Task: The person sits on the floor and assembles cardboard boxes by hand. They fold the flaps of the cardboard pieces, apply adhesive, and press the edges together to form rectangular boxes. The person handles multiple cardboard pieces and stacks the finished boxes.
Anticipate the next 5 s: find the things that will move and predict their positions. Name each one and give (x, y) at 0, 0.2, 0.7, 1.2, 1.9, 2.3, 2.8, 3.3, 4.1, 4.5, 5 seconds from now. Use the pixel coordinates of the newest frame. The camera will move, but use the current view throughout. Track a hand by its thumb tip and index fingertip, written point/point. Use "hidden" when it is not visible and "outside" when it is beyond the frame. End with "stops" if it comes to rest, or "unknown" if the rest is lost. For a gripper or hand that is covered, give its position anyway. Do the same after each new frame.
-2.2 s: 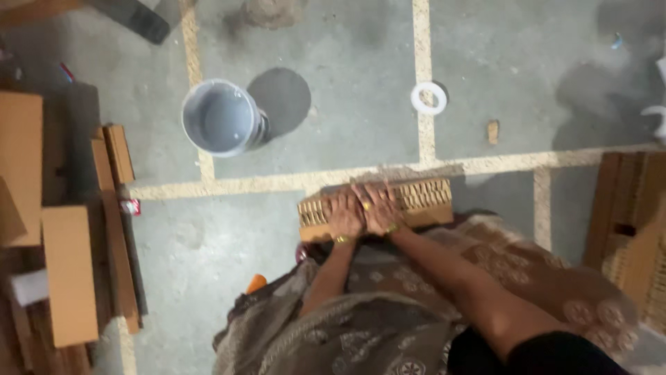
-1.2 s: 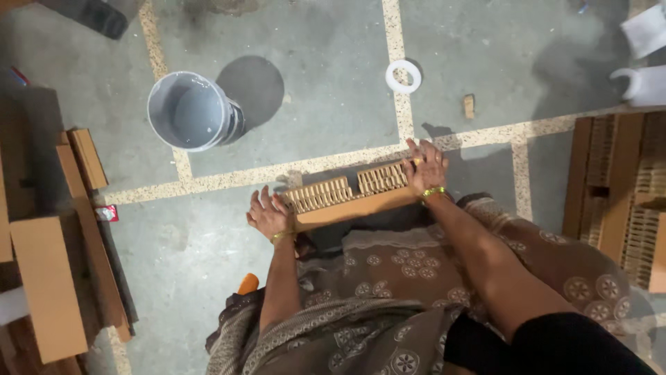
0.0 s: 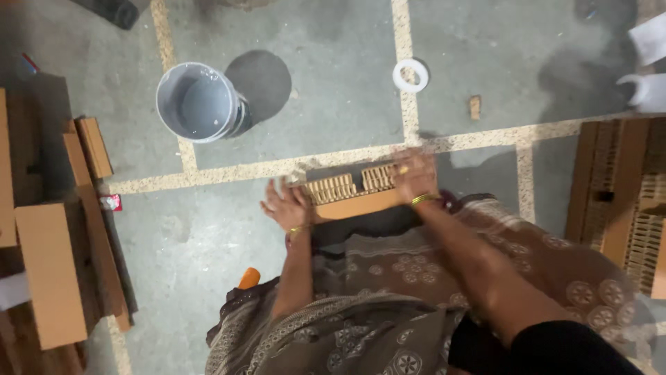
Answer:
left hand: (298, 186)/(286, 177) (287, 192)/(278, 183) (289, 185)/(280, 176) (349, 200)/(342, 185) (283, 191)/(275, 184) (282, 188)/(279, 182) (269, 198)/(273, 204) (260, 192)/(269, 197) (363, 180)/(355, 170) (310, 174)/(297, 163) (282, 182)/(280, 178)
right hand: (390, 173)/(390, 158) (409, 169)/(412, 148) (404, 169)/(407, 145) (353, 201)/(347, 182) (416, 171)/(420, 151) (415, 162)/(419, 142) (427, 160)/(431, 170) (432, 151)/(435, 163) (366, 179)/(365, 161) (391, 160)/(397, 147) (419, 162)/(420, 148)

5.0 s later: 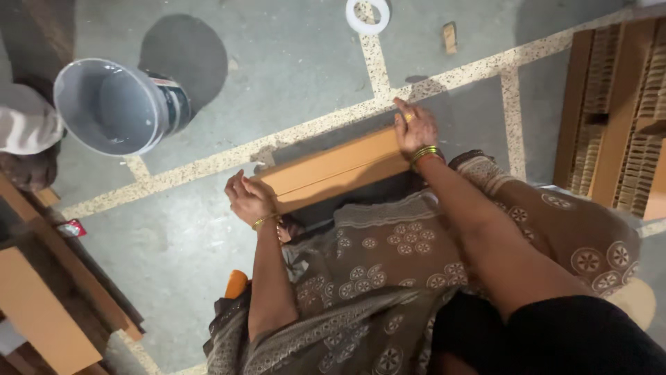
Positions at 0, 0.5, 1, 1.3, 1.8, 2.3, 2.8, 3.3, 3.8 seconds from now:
long brown honeycomb cardboard box: (335, 171) (337, 167) (346, 160) (338, 162) (333, 171) (329, 161) (334, 165) (324, 168) (330, 174)
left hand: (244, 181)/(241, 175) (280, 161)/(267, 150) (345, 127)/(339, 118) (316, 135)/(308, 132) (257, 174)/(256, 172) (330, 182)/(320, 142) (325, 183)/(329, 144) (265, 197)/(256, 166) (274, 200)/(259, 170)
right hand: (397, 120)/(396, 102) (381, 113)/(381, 91) (349, 120)/(347, 104) (354, 117)/(356, 101) (380, 130)/(379, 114) (354, 165)/(344, 126) (363, 155)/(349, 139) (384, 151)/(372, 126) (396, 151)/(375, 131)

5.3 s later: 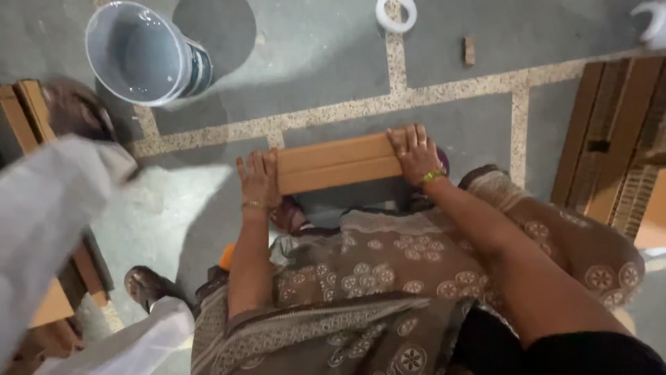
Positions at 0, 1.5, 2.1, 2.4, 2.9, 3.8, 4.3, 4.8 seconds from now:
long brown honeycomb cardboard box: (338, 161) (343, 172) (339, 173) (339, 170) (351, 186) (341, 176) stops
left hand: (275, 183)/(271, 150) (336, 175)/(334, 149) (279, 202)/(283, 159) (287, 188)/(285, 154) (356, 192)/(344, 160) (279, 172)/(262, 164) (277, 168)/(265, 158) (248, 182)/(242, 177)
right hand: (404, 156)/(391, 130) (376, 171)/(350, 151) (395, 166)/(384, 145) (398, 158)/(378, 137) (361, 180)/(353, 166) (393, 152)/(395, 135) (392, 149)/(397, 129) (420, 138)/(423, 133)

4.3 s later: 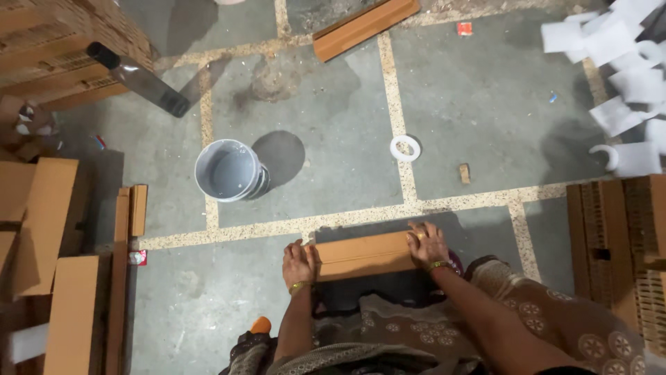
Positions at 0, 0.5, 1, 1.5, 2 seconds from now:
left hand: (309, 248)/(300, 240) (284, 260)/(278, 257) (288, 255)/(285, 252) (276, 256)/(276, 259) (271, 249)/(275, 256)
right hand: (408, 236)/(410, 220) (430, 226)/(433, 224) (428, 221)/(431, 223) (427, 218)/(427, 221) (422, 213)/(424, 215)

